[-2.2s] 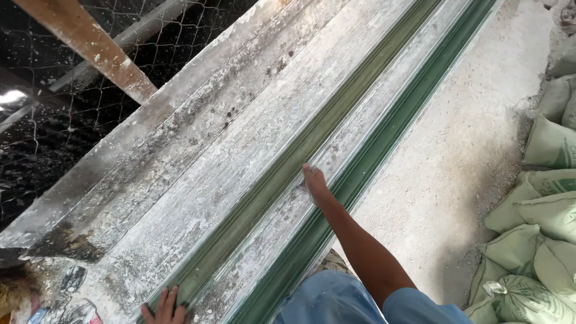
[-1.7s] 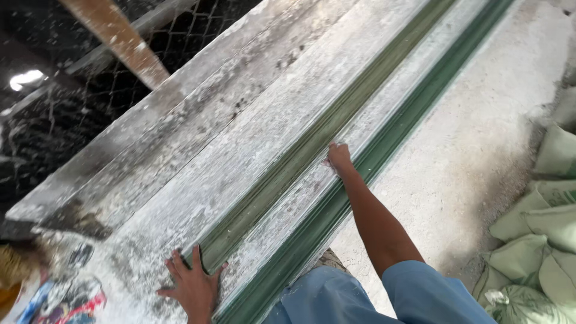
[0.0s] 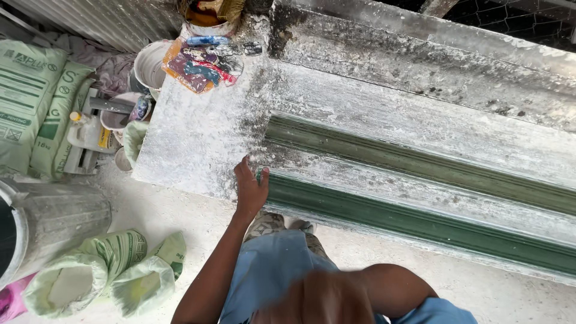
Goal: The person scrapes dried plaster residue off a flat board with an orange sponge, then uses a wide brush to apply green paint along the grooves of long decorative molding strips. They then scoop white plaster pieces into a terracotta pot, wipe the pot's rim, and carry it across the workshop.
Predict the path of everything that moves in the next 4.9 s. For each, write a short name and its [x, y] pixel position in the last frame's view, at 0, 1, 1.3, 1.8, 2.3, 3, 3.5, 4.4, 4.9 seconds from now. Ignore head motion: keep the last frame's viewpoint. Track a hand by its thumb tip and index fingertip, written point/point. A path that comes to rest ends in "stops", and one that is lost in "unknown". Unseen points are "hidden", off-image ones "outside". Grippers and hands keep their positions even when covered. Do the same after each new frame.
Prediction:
wide wooden-handled paintbrush: [220, 9] [220, 9] [220, 9] [220, 9] [220, 9] [225, 13] [217, 28] [221, 11] outside
left hand: [266, 168]/[247, 155] [201, 124]/[206, 125] [194, 106]/[193, 92] [214, 107]/[210, 83] [224, 15]/[230, 21] [225, 7]/[233, 18] [215, 20]/[223, 27] [228, 17]/[227, 15] [206, 4]/outside
right hand: outside [236, 140]/[239, 146] [259, 131]/[274, 124] [241, 112]/[236, 117] [253, 108]/[252, 109] [258, 143]/[253, 143] [251, 140]/[245, 140] [254, 149]/[250, 148] [253, 153]/[250, 153]

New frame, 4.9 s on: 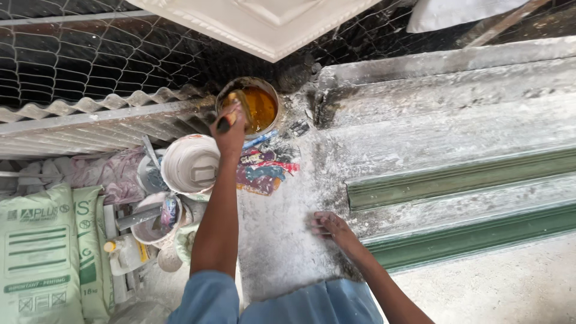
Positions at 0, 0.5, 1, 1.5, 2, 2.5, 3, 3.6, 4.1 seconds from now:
wide wooden-handled paintbrush: [234, 108] [291, 146] [459, 265] outside outside outside outside outside outside
left hand: [239, 106]/[237, 96] [280, 146]/[278, 134] [432, 269]/[448, 263] outside outside outside outside outside outside
right hand: [324, 219]/[317, 218] [380, 250]/[371, 245] [430, 294]/[420, 283] [526, 318]/[508, 301] outside outside outside outside outside

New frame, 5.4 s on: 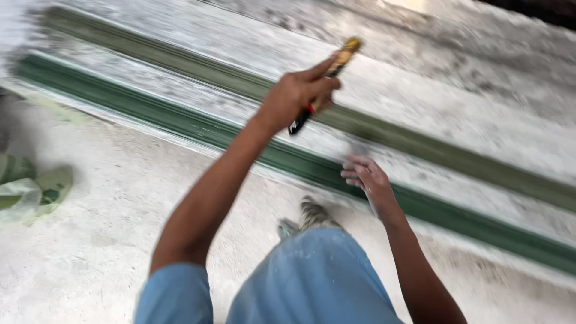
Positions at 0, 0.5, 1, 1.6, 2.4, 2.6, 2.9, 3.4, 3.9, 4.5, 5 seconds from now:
wide wooden-handled paintbrush: [335, 70] outside outside [69, 30] [42, 92] [80, 106] [155, 127] [277, 157] [391, 206] [514, 250] outside
left hand: [335, 99]/[344, 86] [158, 42]/[154, 29] [83, 16]/[83, 2] [65, 25]/[86, 24] [34, 91]/[45, 89] [70, 104]/[82, 103] [147, 128]/[156, 122] [266, 165]/[268, 151] [384, 212]/[380, 198] [515, 259]/[503, 242] [574, 286]/[564, 269]
right hand: [361, 166]/[352, 159] [243, 114]/[242, 110] [187, 102]/[192, 98] [132, 128]/[144, 125] [115, 126]/[127, 126] [124, 133]/[135, 132] [157, 180]/[162, 178] [210, 259]/[211, 262] [319, 295]/[308, 298] [439, 269]/[434, 269] [455, 291]/[447, 291]

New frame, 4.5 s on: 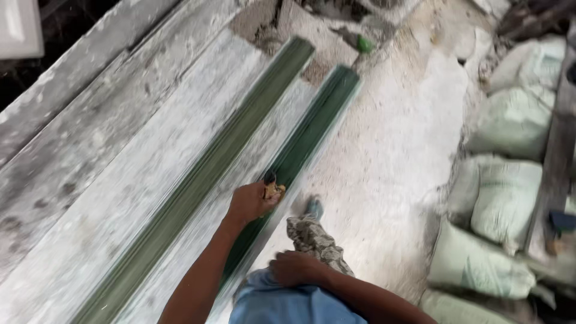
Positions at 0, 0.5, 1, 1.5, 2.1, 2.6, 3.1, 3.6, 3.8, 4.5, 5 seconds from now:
wide wooden-handled paintbrush: [273, 188] [313, 137] [336, 104] [324, 70] [218, 227] outside outside outside outside outside outside
left hand: [280, 193]/[264, 192] [318, 144]/[303, 144] [341, 109]/[327, 109] [337, 68]/[329, 74] [224, 229]/[213, 216] outside outside outside outside outside outside
right hand: [272, 275]/[276, 267] [299, 258]/[303, 254] [336, 167]/[328, 170] [350, 161]/[342, 162] [270, 203]/[266, 206] outside outside outside outside outside outside

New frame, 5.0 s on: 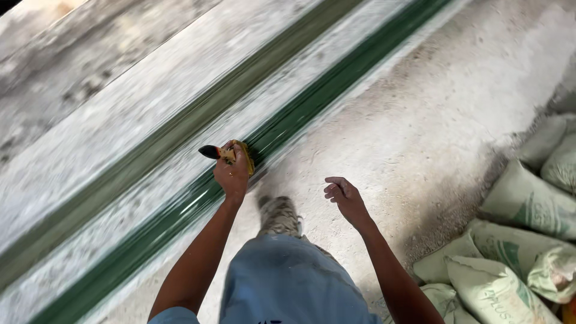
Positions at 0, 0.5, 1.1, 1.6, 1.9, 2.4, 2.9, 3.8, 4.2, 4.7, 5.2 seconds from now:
wide wooden-handled paintbrush: [230, 156] [335, 73] [425, 1] outside outside outside [284, 55] [81, 221] [4, 290] outside outside
left hand: [237, 146]/[231, 142] [346, 69]/[340, 63] outside outside outside outside [288, 55]/[281, 41] [91, 224]/[68, 209] [14, 294]/outside outside outside
right hand: [332, 186]/[326, 181] [400, 126]/[393, 125] [449, 59]/[440, 61] [483, 29]/[471, 34] [501, 28]/[488, 33] outside [371, 36]/[360, 40] [161, 190]/[161, 190] [130, 227]/[142, 215] [158, 207]/[182, 191] [161, 210]/[183, 191]

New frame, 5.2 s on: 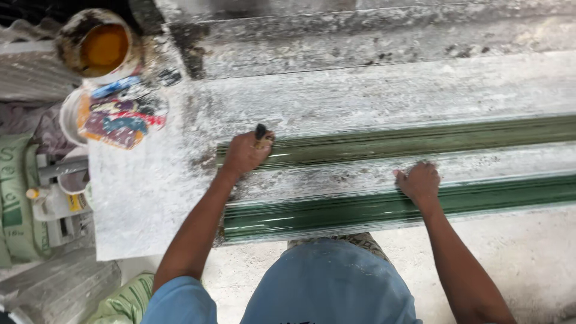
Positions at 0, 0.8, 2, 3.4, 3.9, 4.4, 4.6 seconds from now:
wide wooden-handled paintbrush: [263, 138] [502, 112] outside outside [567, 110] [451, 129] [391, 133]
left hand: [271, 146]/[270, 136] [512, 120]/[504, 114] outside outside [575, 114]/[560, 116] [453, 132]/[443, 126] [394, 141]/[384, 132]
right hand: [394, 171]/[421, 168] [552, 206]/[555, 196] outside outside outside [506, 157]/[496, 151] [435, 164]/[427, 159]

